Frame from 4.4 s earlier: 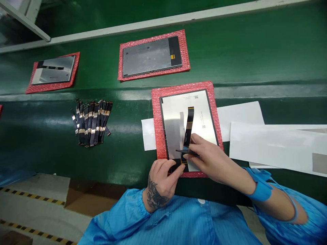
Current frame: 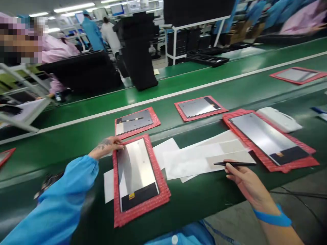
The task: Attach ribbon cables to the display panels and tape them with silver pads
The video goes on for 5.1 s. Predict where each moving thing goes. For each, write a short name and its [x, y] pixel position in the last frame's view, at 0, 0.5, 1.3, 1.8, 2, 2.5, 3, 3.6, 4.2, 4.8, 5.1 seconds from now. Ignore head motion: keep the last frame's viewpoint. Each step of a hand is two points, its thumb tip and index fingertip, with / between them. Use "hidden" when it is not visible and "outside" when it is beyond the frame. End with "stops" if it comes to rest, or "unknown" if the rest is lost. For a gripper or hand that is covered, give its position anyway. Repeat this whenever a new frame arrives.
black tweezers: [235, 164] [258, 163] [251, 160] [277, 192] [295, 198] [186, 179] [173, 183] [175, 185] stops
display panel on red bubble wrap: [138, 176] [135, 165] stops
silver tape pad: hidden [238, 156] [238, 156] [223, 176] [226, 182] [156, 186] [146, 190] [144, 188] [146, 189] stops
left hand: [126, 146]/[123, 145] [226, 174]/[232, 158] [219, 158]/[229, 155] [211, 153]/[230, 154] [215, 144]/[228, 143] [147, 187]/[150, 193] [140, 187]/[138, 191] [136, 192]/[133, 187] [137, 195]/[134, 192] stops
right hand: [225, 163]/[225, 162] [245, 158]/[252, 161] [239, 155]/[244, 161] [251, 183]/[255, 185] [263, 189]/[271, 189] [173, 180]/[184, 176] [163, 184]/[171, 181] [163, 184]/[170, 184] stops

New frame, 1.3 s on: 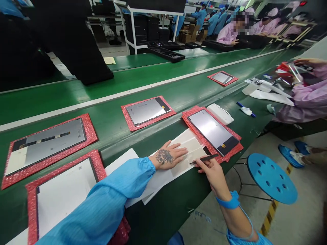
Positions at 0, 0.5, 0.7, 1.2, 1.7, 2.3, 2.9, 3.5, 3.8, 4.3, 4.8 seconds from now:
black tweezers: [204, 159] [225, 199] [242, 218] outside outside [130, 224] [131, 222] [133, 220] [131, 224] [131, 216] [131, 233]
silver tape pad: [193, 158] [182, 191] [183, 209] outside outside outside [90, 244] [92, 242] outside outside outside
white backing sheet of pads: [166, 167] [171, 165] [174, 165] [159, 172] stops
left hand: [180, 160]/[188, 153] [174, 155]/[189, 153] [175, 149]/[186, 144] outside outside outside outside outside outside outside outside
right hand: [195, 158]/[199, 160] [205, 196]/[209, 191] [217, 218]/[222, 203] outside/[127, 236] outside [112, 230]/[126, 219] [116, 228]/[126, 220] [117, 227]/[128, 219] [116, 228]/[127, 219] [120, 219]/[131, 211] [117, 241]/[124, 230]

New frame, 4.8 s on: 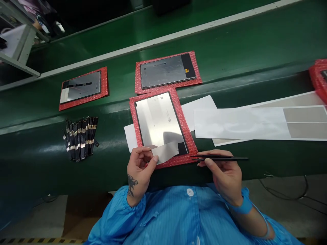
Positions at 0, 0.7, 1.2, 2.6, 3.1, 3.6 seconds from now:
black tweezers: [220, 158] [208, 149] [210, 143] stops
silver tape pad: [166, 152] [169, 154] [171, 150] [174, 149] stops
left hand: [157, 155]/[150, 151] [158, 160]/[152, 155] [161, 153]/[155, 148] [161, 152]/[160, 146] [162, 152]/[162, 148] [162, 152]/[164, 149]
right hand: [205, 157]/[208, 154] [198, 150]/[198, 147] [198, 145]/[199, 144] [195, 145]/[198, 146] stops

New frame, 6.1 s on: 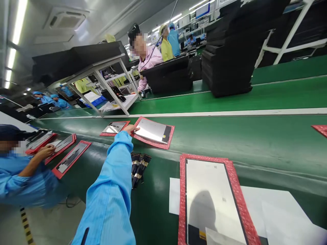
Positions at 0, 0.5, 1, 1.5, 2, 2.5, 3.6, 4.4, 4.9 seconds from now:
display panel on red bubble wrap: [153, 131] [170, 142] [225, 224] [212, 200] [210, 195] stops
white backing sheet of pads: [296, 228] [296, 228] [296, 228] outside outside outside hidden outside outside
left hand: [144, 119]/[141, 119] [148, 127]/[151, 115] [212, 177]/[208, 167] [202, 163]/[202, 158] [261, 180]/[246, 174] [250, 180]/[253, 169] outside outside outside

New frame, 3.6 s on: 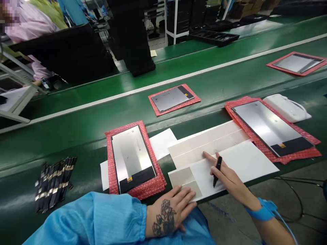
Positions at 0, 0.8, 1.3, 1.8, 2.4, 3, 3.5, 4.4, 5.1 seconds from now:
black tweezers: [217, 171] [275, 180] [190, 134] [192, 142] [187, 140] [166, 149] [159, 173] [167, 165] [170, 165]
silver tape pad: [181, 177] [181, 177] [181, 177] [181, 177] [168, 149] [138, 156] [143, 176] [147, 173] [148, 175]
white backing sheet of pads: [224, 171] [205, 145] [207, 143] [204, 143] [206, 144] [197, 148] stops
left hand: [189, 226]/[194, 206] [179, 170]/[184, 168] [178, 170]/[179, 162] [187, 173]/[188, 160] [187, 171]/[190, 161] [190, 198]/[187, 191] [131, 186]/[130, 183] [131, 178]/[130, 171] [134, 178]/[129, 169]
right hand: [210, 167]/[203, 166] [313, 171]/[273, 173] [181, 136]/[185, 136] [182, 142]/[188, 144] [176, 139]/[184, 141] [148, 152]/[164, 146] [145, 176]/[155, 171] [156, 165]/[164, 165] [158, 165]/[164, 167]

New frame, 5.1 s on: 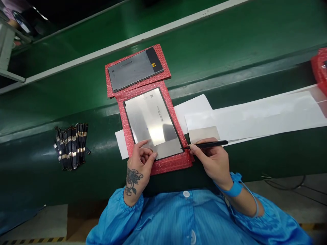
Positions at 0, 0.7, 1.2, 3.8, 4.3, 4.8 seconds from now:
black tweezers: [206, 144] [205, 144] [206, 144] hidden [213, 146] [268, 155]
display panel on red bubble wrap: [136, 69] [136, 69] [136, 69] [94, 88] [41, 60] [95, 94]
left hand: [154, 152]/[148, 142] [155, 152]/[150, 143] [154, 153]/[153, 145] [71, 89]/[69, 91] outside unknown

